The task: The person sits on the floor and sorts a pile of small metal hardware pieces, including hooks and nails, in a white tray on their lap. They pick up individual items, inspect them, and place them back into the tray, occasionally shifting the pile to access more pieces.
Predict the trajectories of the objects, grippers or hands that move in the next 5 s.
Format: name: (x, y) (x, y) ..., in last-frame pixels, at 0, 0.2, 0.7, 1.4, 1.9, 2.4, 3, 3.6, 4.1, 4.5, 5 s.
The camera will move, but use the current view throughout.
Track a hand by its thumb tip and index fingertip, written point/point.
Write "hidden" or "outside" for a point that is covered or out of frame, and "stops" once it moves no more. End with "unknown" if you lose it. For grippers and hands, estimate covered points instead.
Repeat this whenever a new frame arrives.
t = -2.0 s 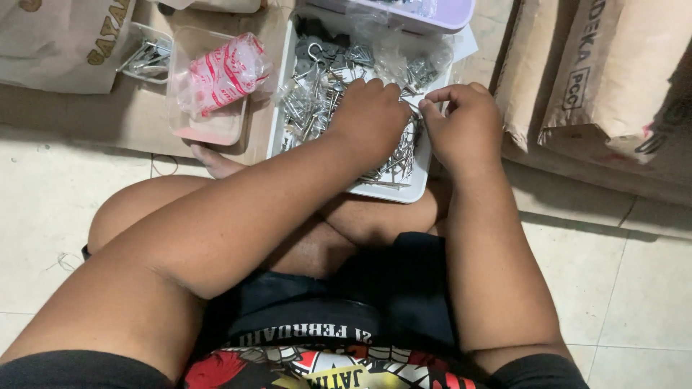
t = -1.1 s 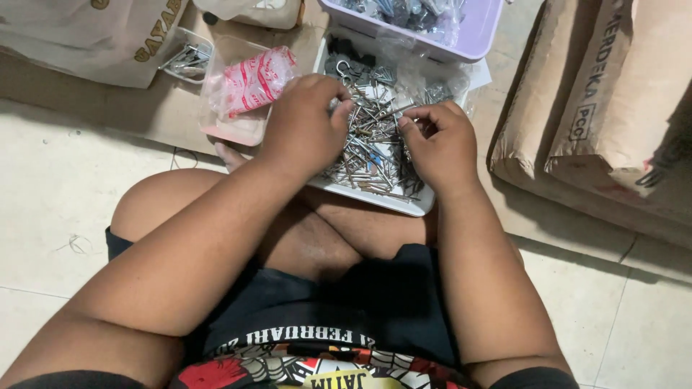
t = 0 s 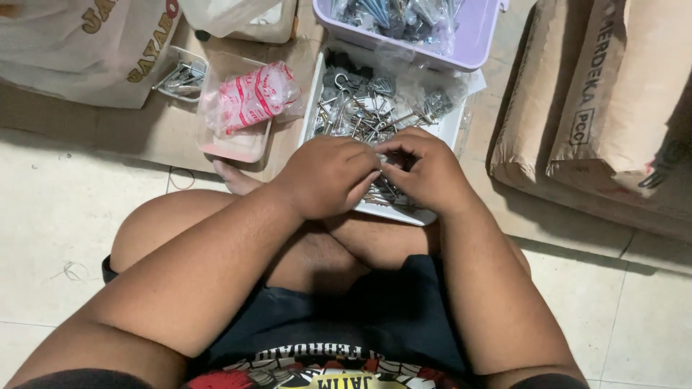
small clear plastic bag of nuts and washers: hidden hidden hidden hidden (326, 136) (328, 136) (319, 135) (315, 127) (315, 127) (315, 127) (322, 130)
small metal nut: (382, 158) (376, 160) (375, 155) (366, 159) hidden hidden hidden hidden hidden hidden hidden
left hand: (373, 172)/(371, 166) (369, 157)/(369, 151) (367, 152)/(370, 146) (354, 167)/(356, 156) (310, 135)/(315, 127) (305, 132)/(306, 129) (296, 116)/(297, 112) (366, 156)/(381, 141) (357, 152)/(369, 146) (283, 110)/(291, 101) (307, 118)/(307, 106)
right hand: (383, 166)/(379, 149) (380, 171)/(377, 156) (380, 168)/(377, 151) (374, 170)/(373, 159) (379, 143)/(374, 131) (378, 159)/(379, 153) (373, 142)/(365, 130) (386, 147)/(385, 141) (406, 158)/(405, 149) (427, 144)/(426, 139) (422, 139)/(423, 134)

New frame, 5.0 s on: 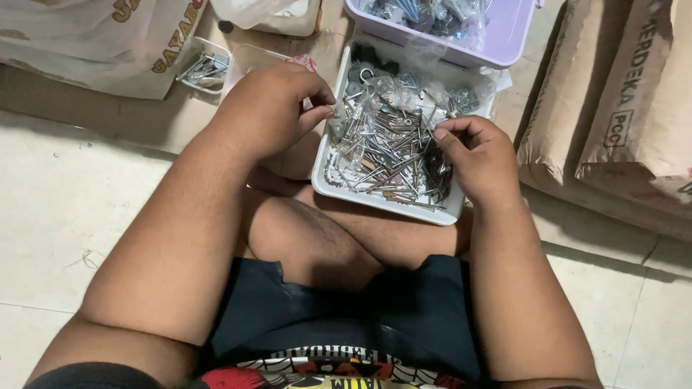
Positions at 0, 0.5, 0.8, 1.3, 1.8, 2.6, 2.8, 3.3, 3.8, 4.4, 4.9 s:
left hand: (322, 113)/(323, 101) (330, 108)/(322, 95) (333, 107)/(317, 98) (318, 100)/(317, 94) (320, 97)/(318, 93) (364, 111)/(364, 104) (394, 139)/(400, 125) (385, 150)/(386, 143) (317, 102)/(313, 89) (329, 124)/(322, 124) (331, 121)/(332, 120)
right hand: (439, 138)/(440, 133) (439, 137)/(439, 131) (424, 138)/(422, 134) (388, 143)/(391, 138) (390, 143)/(391, 142) (405, 136)/(406, 131) (415, 150)/(412, 145) (418, 165)/(415, 155) (436, 144)/(432, 141) (410, 148)/(408, 140) (389, 137)/(386, 132)

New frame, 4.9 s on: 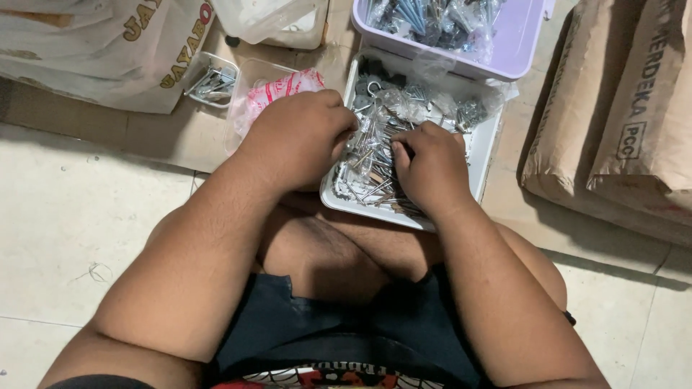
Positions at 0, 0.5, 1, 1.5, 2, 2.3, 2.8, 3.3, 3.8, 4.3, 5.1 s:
left hand: (340, 133)/(341, 132) (342, 143)/(339, 131) (347, 150)/(347, 123) (389, 155)/(388, 142) (381, 138)/(375, 134) (329, 106)/(323, 100) (347, 118)/(332, 124) (345, 118)/(340, 119) (343, 117)/(336, 117) (341, 123)/(338, 120) (342, 137)/(346, 129)
right hand: (397, 148)/(394, 143) (395, 152)/(393, 147) (398, 148)/(402, 148) (434, 160)/(434, 157) (427, 172)/(424, 162) (434, 161)/(432, 154) (430, 160)/(430, 151) (429, 161)/(428, 153) (431, 160)/(429, 152) (432, 159)/(430, 151) (440, 155)/(438, 149)

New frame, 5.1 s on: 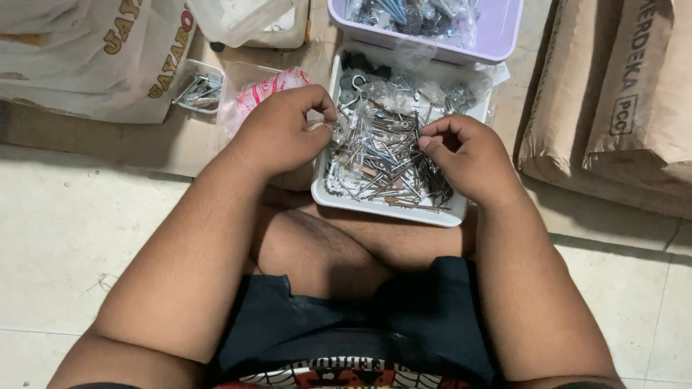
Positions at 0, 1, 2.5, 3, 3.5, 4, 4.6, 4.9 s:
pile of metal nails: (390, 160) (390, 160) (415, 161) (417, 157) stops
left hand: (324, 134)/(328, 126) (315, 129)/(326, 122) (402, 214)/(398, 165) (404, 224)/(402, 173) (398, 218)/(397, 176) (397, 218)/(386, 193) stops
right hand: (427, 145)/(425, 138) (478, 129)/(474, 122) (439, 177)/(435, 154) (442, 170)/(449, 152) (456, 156)/(456, 148) (452, 167)/(451, 149) (447, 171)/(450, 151) (461, 177)/(458, 161)

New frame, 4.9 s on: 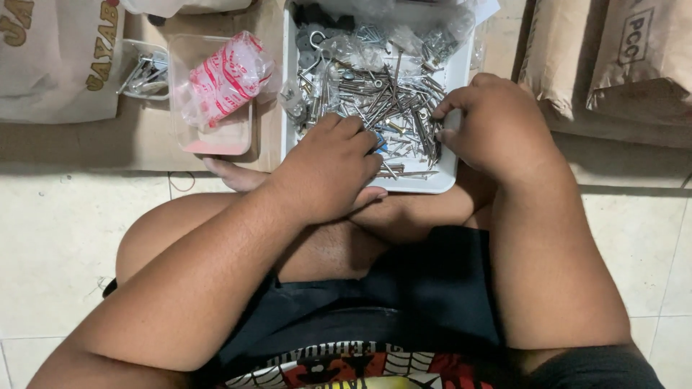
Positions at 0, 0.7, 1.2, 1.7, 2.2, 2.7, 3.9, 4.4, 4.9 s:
pile of metal nails: (391, 119) (394, 119) (392, 121) (381, 116) (383, 115) (374, 106) (379, 115) (374, 115) (356, 107)
left hand: (380, 193)/(368, 163) (382, 194)/(378, 155) (380, 201)/(377, 152) (386, 210)/(382, 150) (391, 200)/(386, 140) (389, 202)/(386, 143) (382, 197)/(383, 144) (389, 189)/(381, 147) (386, 188)/(379, 147)
right hand: (450, 138)/(446, 120) (454, 168)/(452, 144) (433, 179)/(438, 141) (424, 142)/(406, 107) (420, 137)/(403, 97) (395, 121)/(392, 91) (419, 61)/(422, 56) (403, 116)/(403, 109) (389, 92)/(391, 76)

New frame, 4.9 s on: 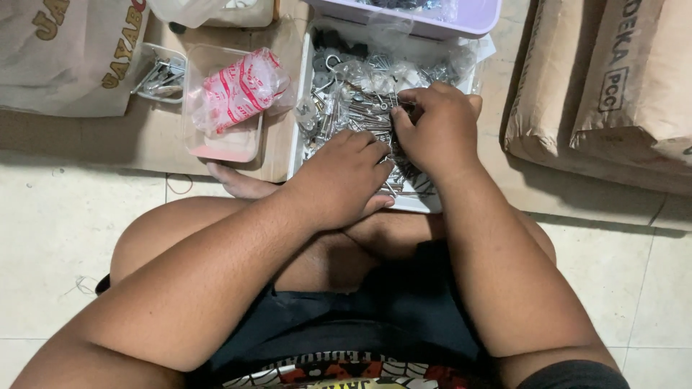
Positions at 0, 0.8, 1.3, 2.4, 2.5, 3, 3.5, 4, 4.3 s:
small clear plastic bag of nuts and washers: (308, 117) (308, 117) (308, 117) (308, 117) (308, 117) (308, 117) (308, 117) (323, 118) (324, 123)
left hand: (391, 202)/(386, 163) (391, 201)/(385, 166) (392, 189)/(386, 158) (389, 153)/(390, 131) (385, 140)/(391, 110) (367, 128)/(355, 123) (286, 98)/(287, 94) (308, 111)/(309, 98) (316, 109)/(306, 104)
right hand: (400, 114)/(402, 99) (387, 110)/(395, 102) (399, 109)/(402, 103) (417, 116)/(419, 118) (414, 130)/(413, 129) (395, 142)/(395, 137) (422, 122)/(419, 110) (420, 120)/(418, 112) (421, 116)/(419, 110)

